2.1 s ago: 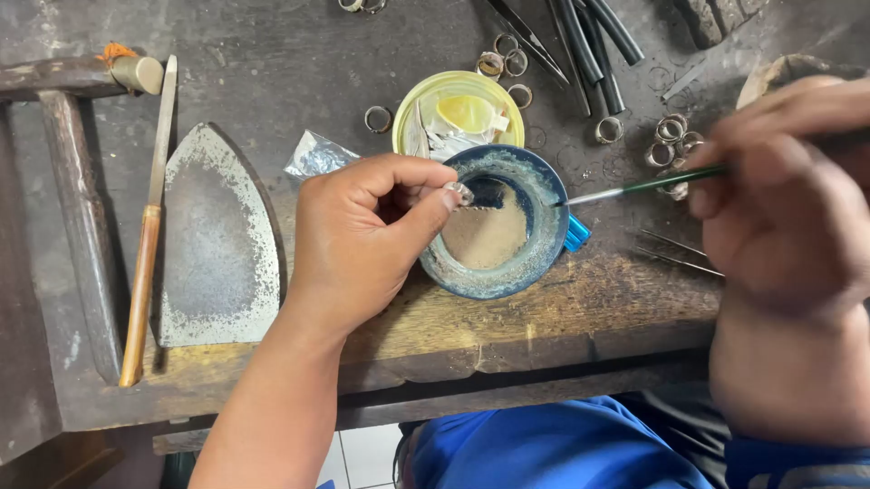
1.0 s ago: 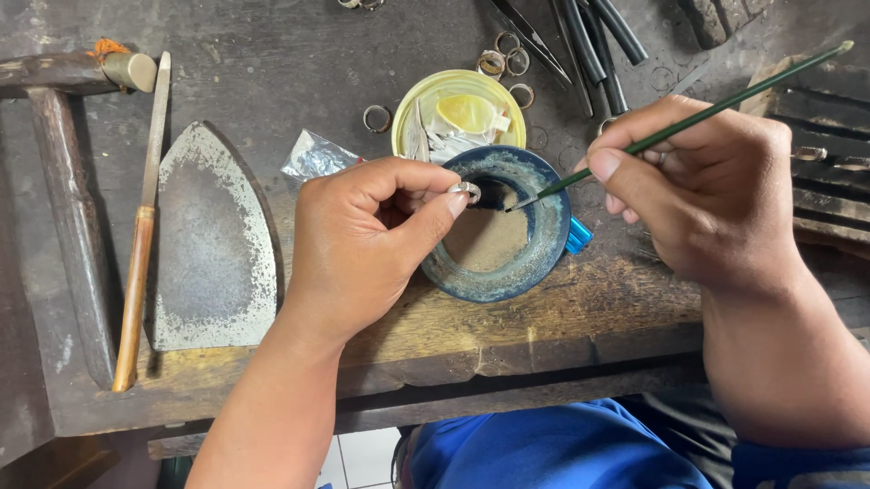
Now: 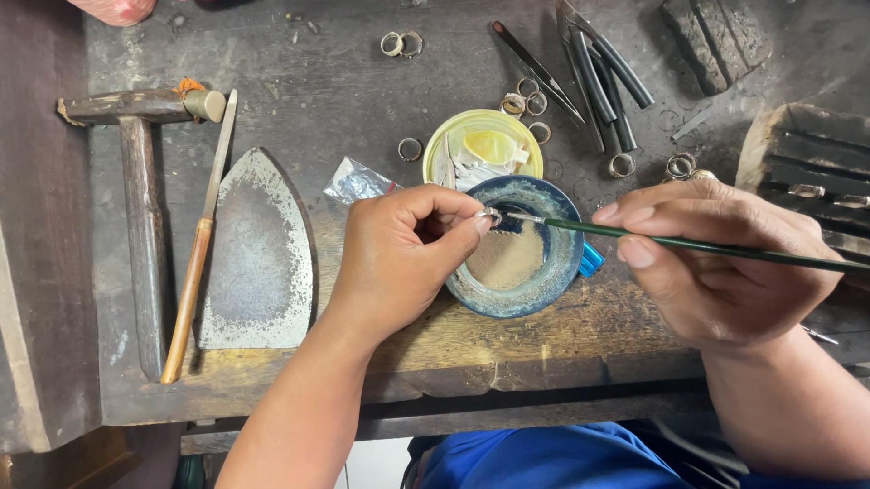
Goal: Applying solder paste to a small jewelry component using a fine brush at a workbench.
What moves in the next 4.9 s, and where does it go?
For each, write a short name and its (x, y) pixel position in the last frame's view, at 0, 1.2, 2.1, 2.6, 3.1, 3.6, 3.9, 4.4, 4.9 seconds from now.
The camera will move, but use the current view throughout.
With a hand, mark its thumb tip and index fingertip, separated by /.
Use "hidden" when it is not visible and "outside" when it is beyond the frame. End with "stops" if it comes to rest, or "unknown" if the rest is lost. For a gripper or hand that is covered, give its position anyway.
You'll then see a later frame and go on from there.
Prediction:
green fine-tipped brush: (682, 243) (679, 242) (673, 166) (677, 168) (681, 236) (676, 236) (682, 228) (670, 250) (662, 254)
left hand: (480, 222)/(483, 219) (485, 226)/(496, 212) (478, 223)/(483, 214) (475, 222)/(482, 216) (480, 222)/(483, 225) (481, 224)/(484, 224) (480, 223)/(483, 224) (471, 229)/(470, 246) (473, 229)/(468, 246)
right hand: (621, 233)/(633, 221) (639, 240)/(650, 234) (598, 181)/(604, 187) (608, 183)/(611, 186) (634, 235)/(644, 228) (618, 234)/(627, 223) (646, 230)/(652, 221) (626, 246)/(637, 236) (618, 247)/(627, 236)

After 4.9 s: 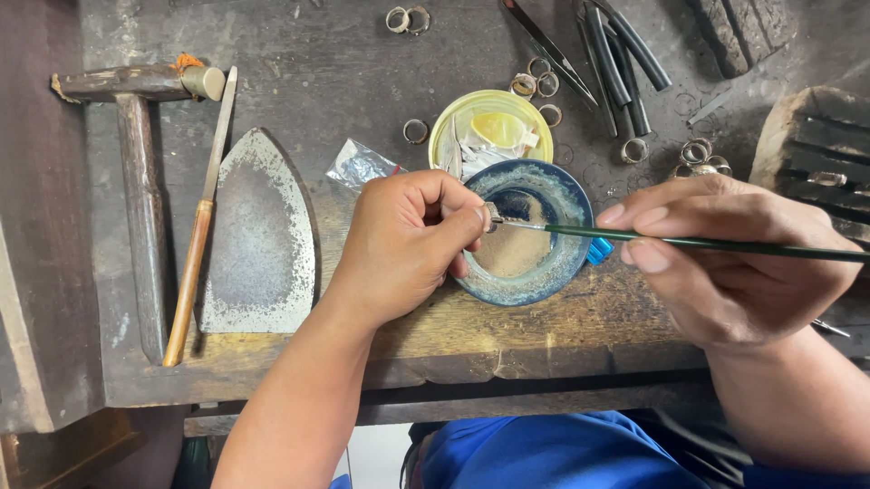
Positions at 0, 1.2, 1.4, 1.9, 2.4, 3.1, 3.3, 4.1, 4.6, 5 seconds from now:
green fine-tipped brush: (682, 243) (710, 156) (704, 219) (689, 239) (690, 238) (705, 164) (689, 154) (683, 247) (673, 251) (674, 255)
left hand: (483, 215)/(477, 233) (475, 211)/(473, 232) (477, 214)/(474, 235) (483, 209)/(474, 236) (478, 210)/(473, 234) (469, 219)/(465, 233) stops
right hand: (635, 235)/(645, 224) (634, 166)/(637, 161) (668, 219)/(663, 211) (628, 236)/(644, 222) (632, 229)/(650, 222) (632, 174)/(630, 171) (614, 168)/(618, 174) (631, 238)/(643, 226) (616, 242)/(626, 234) (618, 240)/(629, 237)

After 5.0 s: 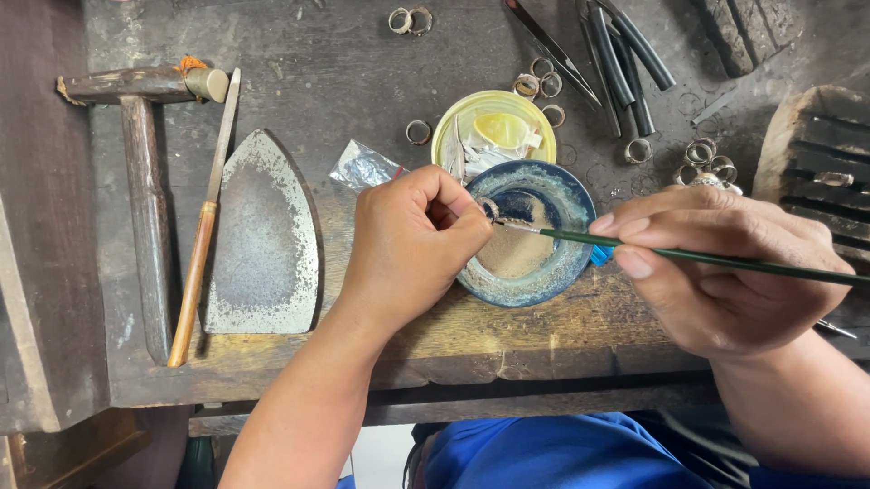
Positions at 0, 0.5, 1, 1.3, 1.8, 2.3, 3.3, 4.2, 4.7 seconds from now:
green fine-tipped brush: (677, 254) (698, 153) (690, 152) (692, 151) (712, 214) (700, 218) (596, 237) (636, 196) (615, 212)
small silver ring: (487, 209) (486, 212) (486, 213) (488, 211) (495, 214) (497, 216) (512, 256) (561, 218) (545, 232)
left hand: (473, 224)/(466, 231) (475, 215)/(470, 233) (481, 214)/(476, 233) (485, 211)/(479, 230) (501, 210)/(501, 228) (502, 213)/(505, 225) (514, 250)/(507, 262) (526, 248)/(533, 198) (533, 238)/(536, 225)
right hand: (620, 239)/(632, 236) (621, 167)/(629, 171) (613, 165)/(622, 171) (615, 165)/(620, 171) (664, 222)/(670, 212) (647, 222)/(653, 217) (559, 260)/(538, 241) (572, 224)/(578, 204) (556, 233)/(556, 217)

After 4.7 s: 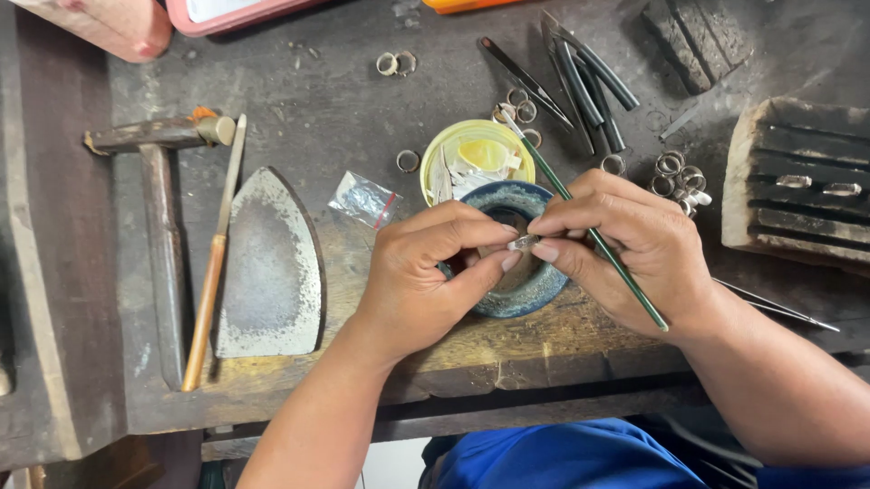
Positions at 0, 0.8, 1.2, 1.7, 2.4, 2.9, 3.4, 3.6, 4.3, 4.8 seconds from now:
green fine-tipped brush: (585, 221) (669, 181) (649, 189) (694, 281) (641, 160) (640, 163) (660, 178) (668, 206) (656, 223) (652, 170)
small silver ring: (523, 243) (460, 189) (458, 193) (475, 202) (469, 194) (473, 192) (480, 199) (485, 201) (486, 208) (475, 198)
left hand: (513, 250)/(514, 238) (452, 199)/(455, 204) (453, 200)/(456, 202) (462, 208)/(466, 201) (455, 203)/(462, 197) (458, 199)/(462, 192) (467, 209)/(472, 195) (471, 210)/(479, 201) (473, 213)/(481, 205) (462, 205)/(463, 196)
right hand: (534, 244)/(533, 229) (590, 229)/(585, 221) (575, 234)/(579, 233) (597, 277)/(600, 274) (571, 188)/(579, 193) (568, 187)/(576, 189) (613, 184)/(616, 182) (615, 214)/(628, 198) (588, 228)/(602, 214) (571, 192)/(581, 193)

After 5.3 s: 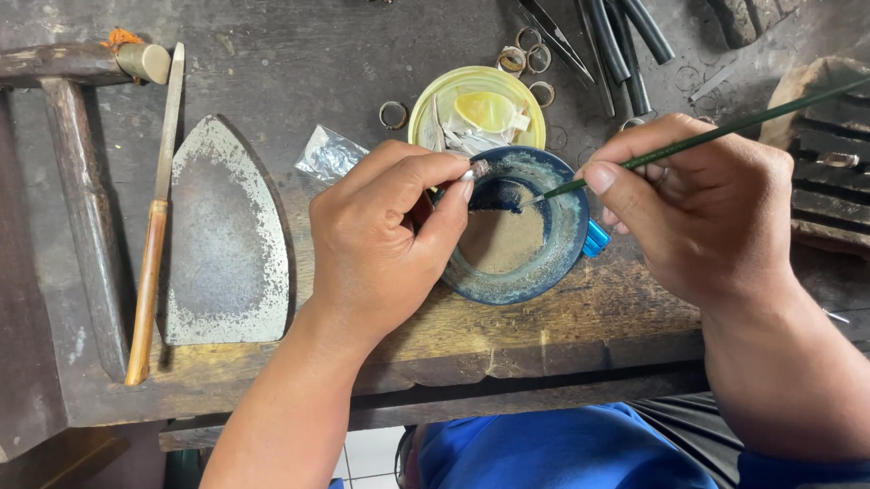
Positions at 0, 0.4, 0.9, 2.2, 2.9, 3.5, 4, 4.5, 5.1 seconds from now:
green fine-tipped brush: (693, 141) (701, 145) (713, 217) (695, 242) (693, 136) (704, 152) (690, 237) stops
small silver ring: (477, 170) (480, 173) (487, 179) (489, 184) (470, 180) (468, 185) (472, 196) stops
left hand: (457, 176)/(464, 169) (461, 179)/(467, 172) (470, 187)/(479, 182) (475, 191)/(477, 189) (458, 187)/(462, 187) (461, 189)/(460, 197) (468, 195)/(465, 210) (469, 194)/(458, 220) (467, 194)/(456, 220)
right hand: (587, 163)/(595, 174) (589, 169)/(597, 170) (629, 214)/(642, 200) (617, 220)/(623, 211) (596, 162)/(600, 169) (618, 164)/(621, 159) (604, 220)/(619, 211) (597, 215)/(606, 210) (595, 217)/(603, 212)

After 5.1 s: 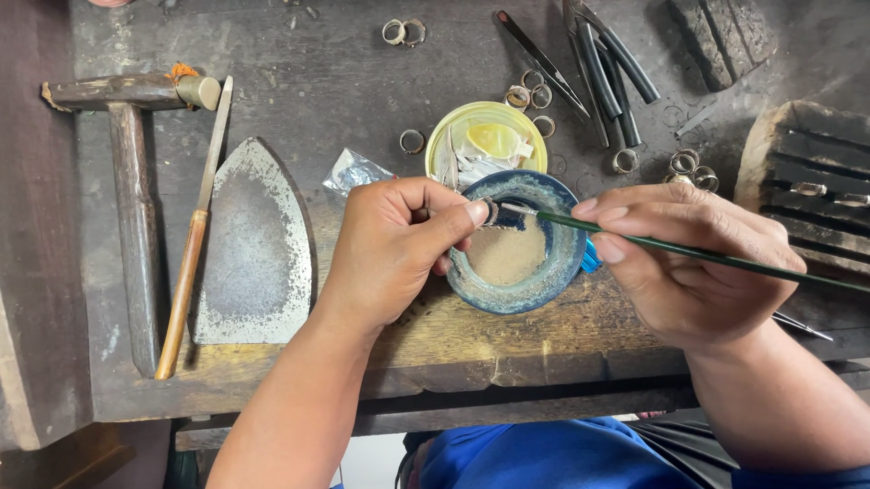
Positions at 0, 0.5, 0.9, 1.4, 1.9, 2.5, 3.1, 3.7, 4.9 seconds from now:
green fine-tipped brush: (670, 247) (692, 234) (682, 198) (757, 274) (773, 215) (685, 153) (674, 154) (719, 209) (702, 221)
small silver ring: (485, 211) (487, 206) (484, 205) (485, 208) (483, 207) (496, 195) (504, 200) (519, 208) (515, 210)
left hand: (482, 208)/(472, 231) (482, 206)/(475, 226) (474, 202)/(481, 214) (479, 206)/(487, 206) (470, 199)/(481, 194) (484, 204)/(492, 197) (487, 191)/(500, 200) (498, 207)/(516, 206) (504, 210)/(513, 209)
right hand: (595, 228)/(601, 224) (632, 229)/(637, 219) (588, 231)/(592, 224) (741, 284)/(720, 269) (751, 218)/(724, 221) (603, 173)/(608, 184) (591, 175)/(601, 180) (656, 205)/(671, 201) (637, 208)/(649, 209)

